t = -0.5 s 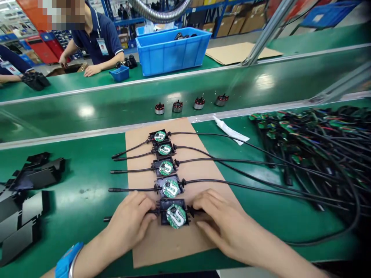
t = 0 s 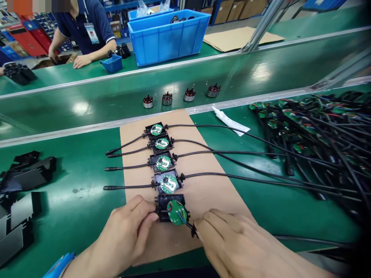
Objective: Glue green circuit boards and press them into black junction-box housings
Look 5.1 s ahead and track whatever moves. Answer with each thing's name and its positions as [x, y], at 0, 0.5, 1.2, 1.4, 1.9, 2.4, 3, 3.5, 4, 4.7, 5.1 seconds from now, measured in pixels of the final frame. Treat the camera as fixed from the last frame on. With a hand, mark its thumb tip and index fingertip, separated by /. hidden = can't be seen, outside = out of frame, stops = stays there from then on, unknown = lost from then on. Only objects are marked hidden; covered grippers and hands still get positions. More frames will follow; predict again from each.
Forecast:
cabled circuit board with black housing: [175, 211] [172, 203] [171, 201] [171, 203] [177, 202] [175, 202] [176, 208] [175, 205] stops
left hand: [149, 212]/[155, 214] [153, 207]/[158, 209] [152, 215]/[160, 211] [160, 215]/[167, 210] [164, 220]/[178, 212] [167, 230]/[184, 202] [161, 212]/[174, 199] [149, 190]/[153, 190] [151, 183]/[154, 184] [147, 186]/[153, 187] [146, 184]/[153, 183]
right hand: [215, 237]/[208, 248] [191, 232]/[179, 221] [187, 225]/[182, 223] [195, 224]/[185, 216] [196, 202]/[196, 208] [195, 202]/[193, 203] [197, 186]/[189, 188] [210, 197]/[202, 202] [185, 189]/[175, 185] [180, 192]/[172, 188] [179, 192]/[171, 188]

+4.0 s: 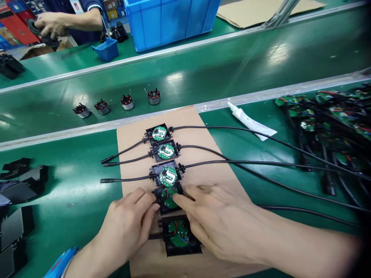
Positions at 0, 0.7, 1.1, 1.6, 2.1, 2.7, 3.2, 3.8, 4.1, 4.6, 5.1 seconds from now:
cabled circuit board with black housing: [170, 198] [167, 196] [167, 195] [167, 195] [175, 198] [177, 201] [177, 196] [171, 203] stops
left hand: [152, 204]/[156, 203] [147, 207]/[154, 206] [147, 205]/[155, 202] [152, 208]/[160, 208] [159, 211]/[174, 207] [163, 216]/[177, 205] [165, 218]/[183, 201] [141, 184]/[147, 184] [148, 178]/[152, 181] [148, 174]/[152, 177] [147, 173]/[151, 178]
right hand: [194, 213]/[181, 205] [186, 213]/[177, 206] [185, 213]/[176, 206] [190, 214]/[180, 205] [191, 200]/[193, 209] [193, 199]/[190, 203] [193, 194]/[192, 206] [200, 181]/[201, 189] [191, 177]/[192, 182] [179, 183]/[175, 180] [178, 186]/[172, 180]

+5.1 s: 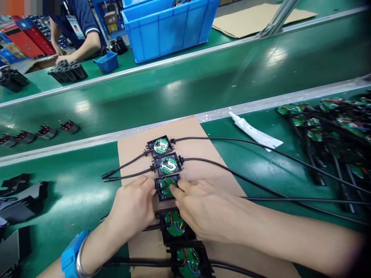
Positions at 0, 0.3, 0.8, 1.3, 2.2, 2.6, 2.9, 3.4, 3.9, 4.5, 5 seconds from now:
cabled circuit board with black housing: [168, 187] [168, 187] [171, 186] [172, 184] [171, 183] [175, 200] [168, 199] stops
left hand: [148, 189]/[152, 194] [146, 196]/[157, 189] [160, 200]/[171, 191] [163, 199]/[173, 200] [165, 206]/[181, 185] [162, 202]/[179, 190] [143, 170]/[145, 171] [152, 168]/[155, 171] [149, 166]/[152, 169] [150, 163]/[148, 175] [152, 166]/[154, 164]
right hand: [182, 204]/[175, 196] [181, 202]/[175, 198] [195, 200]/[194, 200] [193, 187]/[193, 194] [190, 181]/[185, 187] [193, 185]/[193, 194] [194, 161]/[189, 160] [199, 174]/[190, 176] [180, 172]/[172, 170] [177, 174]/[174, 174] [177, 171]/[177, 176]

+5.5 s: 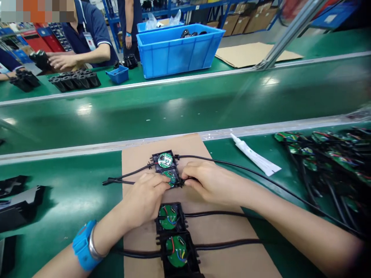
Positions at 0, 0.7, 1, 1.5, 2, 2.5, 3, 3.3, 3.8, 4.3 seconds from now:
cabled circuit board with black housing: [170, 179] [170, 174] [170, 180] [170, 192] [165, 192] stops
cabled circuit board with black housing: [165, 161] [165, 161] [165, 161] [165, 161] [165, 161] [165, 161] [165, 161] [164, 160] [163, 159] [163, 170]
left hand: [162, 191]/[171, 189] [162, 195]/[177, 182] [162, 195]/[177, 179] [155, 196]/[172, 187] [149, 193]/[152, 194] [146, 180]/[148, 177] [143, 160]/[145, 164] [149, 159]/[149, 162] [148, 165]/[150, 166] [147, 173]/[149, 175]
right hand: [187, 179]/[186, 183] [184, 177]/[184, 184] [184, 175]/[183, 179] [188, 187]/[186, 193] [174, 194]/[171, 192] [171, 179]/[169, 178] [187, 163]/[186, 167] [178, 154]/[179, 157] [172, 161]/[165, 164] [173, 177]/[167, 176]

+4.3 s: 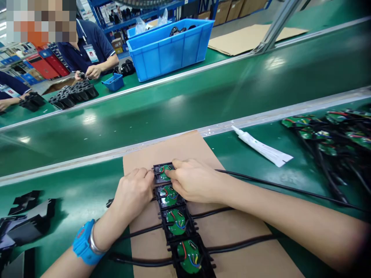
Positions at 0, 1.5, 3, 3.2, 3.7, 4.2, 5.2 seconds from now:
cabled circuit board with black housing: outside outside outside outside outside outside [177, 239]
cabled circuit board with black housing: [189, 256] [189, 256] [189, 256] [189, 256] [189, 256] outside [173, 205]
cabled circuit board with black housing: [176, 222] [176, 222] [176, 222] [176, 222] [176, 222] [176, 222] [166, 201]
cabled circuit board with black housing: [168, 195] [168, 195] [168, 195] [168, 195] [168, 195] [168, 195] [159, 182]
cabled circuit board with black housing: [165, 172] [165, 172] [166, 171] [164, 177] [157, 179] [160, 178] [154, 179]
left hand: [148, 177]/[151, 178] [163, 181]/[167, 183] [161, 183]/[173, 172] [151, 176]/[164, 167] [146, 180]/[149, 181] outside [142, 197]/[139, 192]
right hand: [174, 179]/[170, 177] [179, 173]/[180, 178] [180, 168]/[176, 172] [178, 167]/[175, 172] [152, 190]/[157, 184] outside/[236, 267] unknown

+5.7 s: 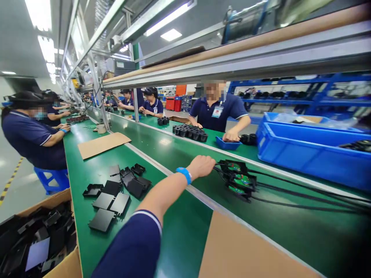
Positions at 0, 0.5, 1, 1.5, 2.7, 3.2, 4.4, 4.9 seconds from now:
cabled circuit board with black housing: [240, 188] [212, 179] [212, 179] [212, 179] [212, 179] [212, 179] hidden hidden
cabled circuit board with black housing: [242, 181] [218, 175] [218, 175] [218, 175] [218, 175] [218, 175] hidden hidden
cabled circuit board with black housing: [237, 177] [211, 171] [211, 171] [211, 171] [211, 171] [211, 171] hidden hidden
cabled circuit board with black housing: [234, 169] [210, 166] [210, 166] [210, 166] [210, 166] [210, 166] hidden hidden
cabled circuit board with black housing: [232, 165] [207, 163] [207, 163] [207, 163] [207, 163] [207, 163] hidden hidden
empty black housing: hidden hidden [159, 207] [168, 241] outside outside hidden hidden
empty black housing: hidden hidden [161, 198] [175, 211] [177, 234] outside outside hidden
empty black housing: [137, 188] [137, 188] [136, 208] [147, 210] [136, 220] outside outside hidden
left hand: [212, 172]/[212, 165] [158, 176]/[159, 168] [138, 216]/[142, 196] [147, 214]/[152, 204] [133, 213]/[144, 213] outside outside unknown

